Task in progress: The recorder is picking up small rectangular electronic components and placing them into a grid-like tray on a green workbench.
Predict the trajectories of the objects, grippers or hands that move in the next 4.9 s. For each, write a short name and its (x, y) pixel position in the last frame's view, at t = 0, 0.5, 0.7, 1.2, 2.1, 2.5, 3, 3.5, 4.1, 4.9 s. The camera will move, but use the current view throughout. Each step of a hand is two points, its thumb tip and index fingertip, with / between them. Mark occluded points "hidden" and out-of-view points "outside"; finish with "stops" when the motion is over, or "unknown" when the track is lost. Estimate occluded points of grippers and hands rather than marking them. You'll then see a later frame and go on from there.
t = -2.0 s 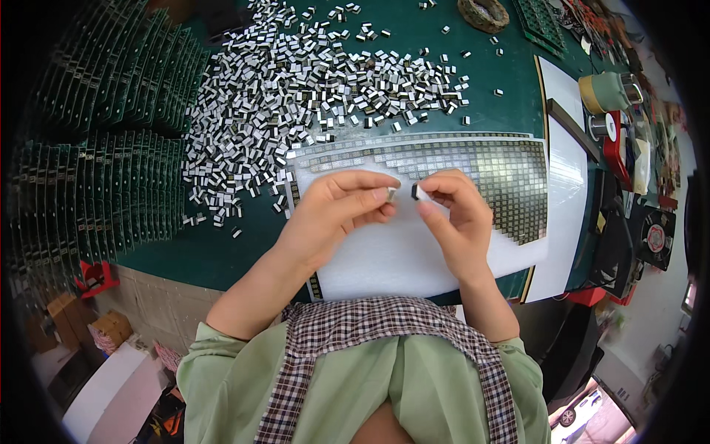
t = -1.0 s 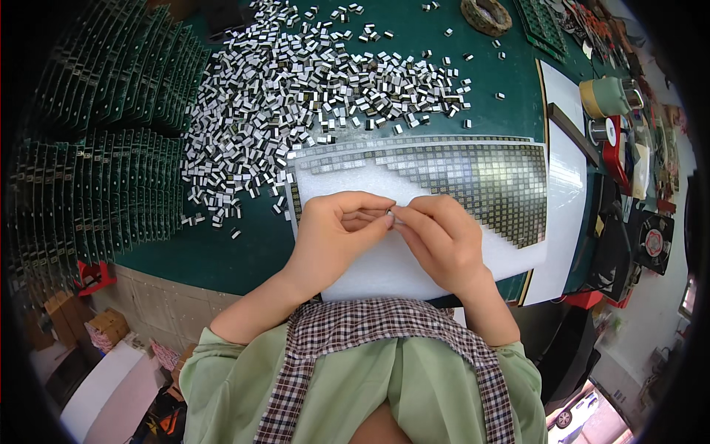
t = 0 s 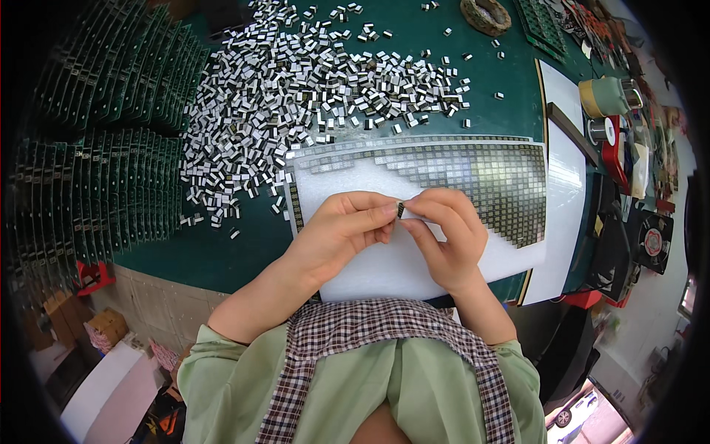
small square metallic component: hidden hidden hidden hidden (355, 157) (352, 147) (400, 209) (401, 213) (398, 214) hidden
left hand: (386, 206)/(398, 209) (390, 206)/(402, 211) (390, 207)/(401, 212) (381, 218)/(389, 211) (351, 166)/(352, 153) (348, 154)/(347, 144) (388, 205)/(399, 196) (394, 211)/(403, 202) (392, 216)/(398, 204) (343, 176)/(351, 159)

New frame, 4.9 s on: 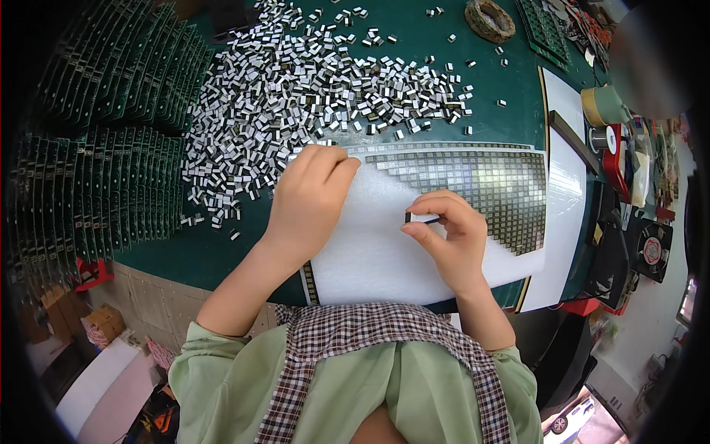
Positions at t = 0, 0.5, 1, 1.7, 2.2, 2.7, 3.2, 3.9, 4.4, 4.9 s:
black foam strip with white backing: (419, 219) (412, 235) (407, 235) (395, 227) (417, 213) (413, 218) (407, 226) (412, 212) (428, 214) (422, 228)
small square metallic component: hidden (399, 233) (395, 227) (386, 222) hidden hidden hidden hidden hidden hidden
small square metallic component: hidden hidden hidden hidden hidden (388, 213) (397, 225) hidden hidden hidden
small square metallic component: hidden hidden hidden hidden hidden hidden hidden hidden (395, 208) (408, 228)
left hand: (344, 181)/(353, 164) (388, 231)/(395, 219) (389, 232)/(393, 215) (381, 233)/(388, 211) (335, 175)/(341, 148) (371, 205)/(377, 194) (389, 219)/(400, 213) (345, 168)/(349, 155) (376, 201)/(383, 188) (399, 223)/(411, 212)
right hand: (404, 227)/(412, 211) (396, 241)/(411, 225) (393, 237)/(400, 224) (396, 234)/(399, 219) (406, 222)/(404, 205) (404, 226)/(406, 207) (400, 233)/(400, 213) (404, 224)/(405, 205) (414, 224)/(421, 194) (410, 240)/(427, 193)

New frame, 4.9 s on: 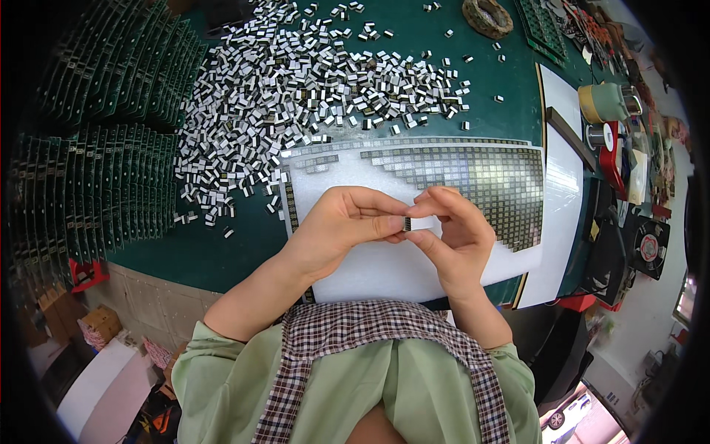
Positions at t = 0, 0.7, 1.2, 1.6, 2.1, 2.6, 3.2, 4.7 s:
black foam strip with white backing: (419, 224) (395, 224) (397, 208) (394, 217) (395, 221) (402, 212) (396, 221) (391, 215)
small square metallic component: (405, 224) (385, 220) hidden hidden hidden hidden hidden hidden
small square metallic component: hidden hidden hidden (375, 208) (387, 220) hidden hidden hidden
left hand: (396, 219)/(408, 208) (379, 227)/(383, 213) (319, 185)/(326, 163) (359, 210)/(364, 194) (378, 220)/(388, 207) (338, 186)/(341, 161) (358, 213)/(361, 202) (332, 169)/(338, 151)
right hand: (407, 236)/(424, 189) (399, 228)/(401, 212) (392, 219)/(394, 199) (392, 225)/(398, 207) (392, 229)/(400, 211) (391, 224)/(397, 207) (389, 227)/(397, 210) (390, 220)/(395, 205)

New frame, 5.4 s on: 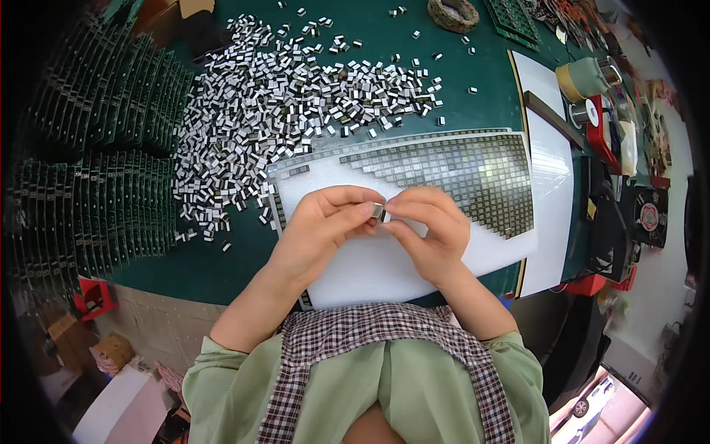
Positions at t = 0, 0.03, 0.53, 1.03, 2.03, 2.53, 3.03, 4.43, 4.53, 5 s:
black foam strip with white backing: hidden hidden hidden hidden hidden (534, 317) (401, 195) (364, 205) (364, 204) (367, 214)
left hand: (364, 206)/(378, 198) (366, 206)/(380, 198) (372, 208)/(386, 198) (278, 175)/(273, 154) (493, 283)/(521, 275) (497, 292)/(527, 276) (306, 185)/(305, 159) (337, 202)/(350, 191) (338, 202)/(351, 191) (327, 219)/(336, 203)
right hand: (384, 223)/(390, 207) (385, 222)/(392, 206) (386, 221)/(393, 203) (433, 235)/(440, 225) (530, 284)/(520, 265) (552, 314)/(542, 309) (410, 165)/(376, 184) (361, 213)/(362, 193) (361, 213)/(362, 193) (353, 226)/(350, 206)

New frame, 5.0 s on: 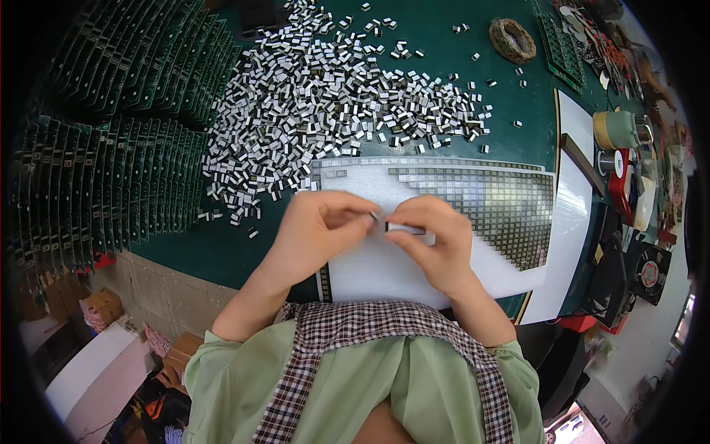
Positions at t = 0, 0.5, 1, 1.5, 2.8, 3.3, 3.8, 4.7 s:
black foam strip with white backing: (404, 229) (403, 214) (406, 219) (391, 223) (401, 220) (395, 220) (437, 230) (442, 233)
small square metallic component: hidden (341, 168) (393, 214) (383, 217) hidden hidden hidden hidden
left hand: (362, 225)/(373, 211) (330, 176)/(332, 162) (379, 208)/(392, 201) (375, 220)/(384, 207) (382, 218)/(392, 209) (380, 218)/(388, 201) (366, 173)/(378, 154) (423, 225)/(431, 217)
right hand: (387, 237)/(390, 218) (393, 223)/(395, 206) (397, 224)/(406, 210) (392, 227)/(394, 214) (397, 227)/(402, 210) (397, 227)/(400, 211) (427, 236)/(431, 222) (434, 240)/(445, 223)

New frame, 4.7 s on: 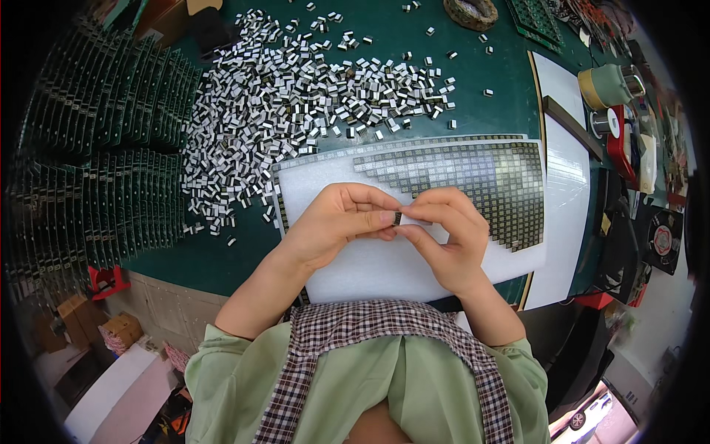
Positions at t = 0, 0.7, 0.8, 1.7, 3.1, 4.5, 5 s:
black foam strip with white backing: (408, 220) (418, 204) (415, 205) (415, 222) (410, 205) (399, 218) (417, 201)
small square metallic component: hidden hidden hidden hidden (358, 158) (390, 211) hidden
left hand: (387, 214)/(397, 205) (346, 174)/(351, 150) (358, 181)/(364, 158) (388, 214)/(402, 208) (347, 165)/(353, 149) (389, 222)/(395, 209) (365, 187)/(374, 170)
right hand: (402, 229)/(408, 209) (406, 217)/(411, 195) (405, 217)/(409, 196) (401, 232)/(414, 211) (403, 217)/(405, 196) (402, 223)/(402, 211) (410, 210)/(413, 188)

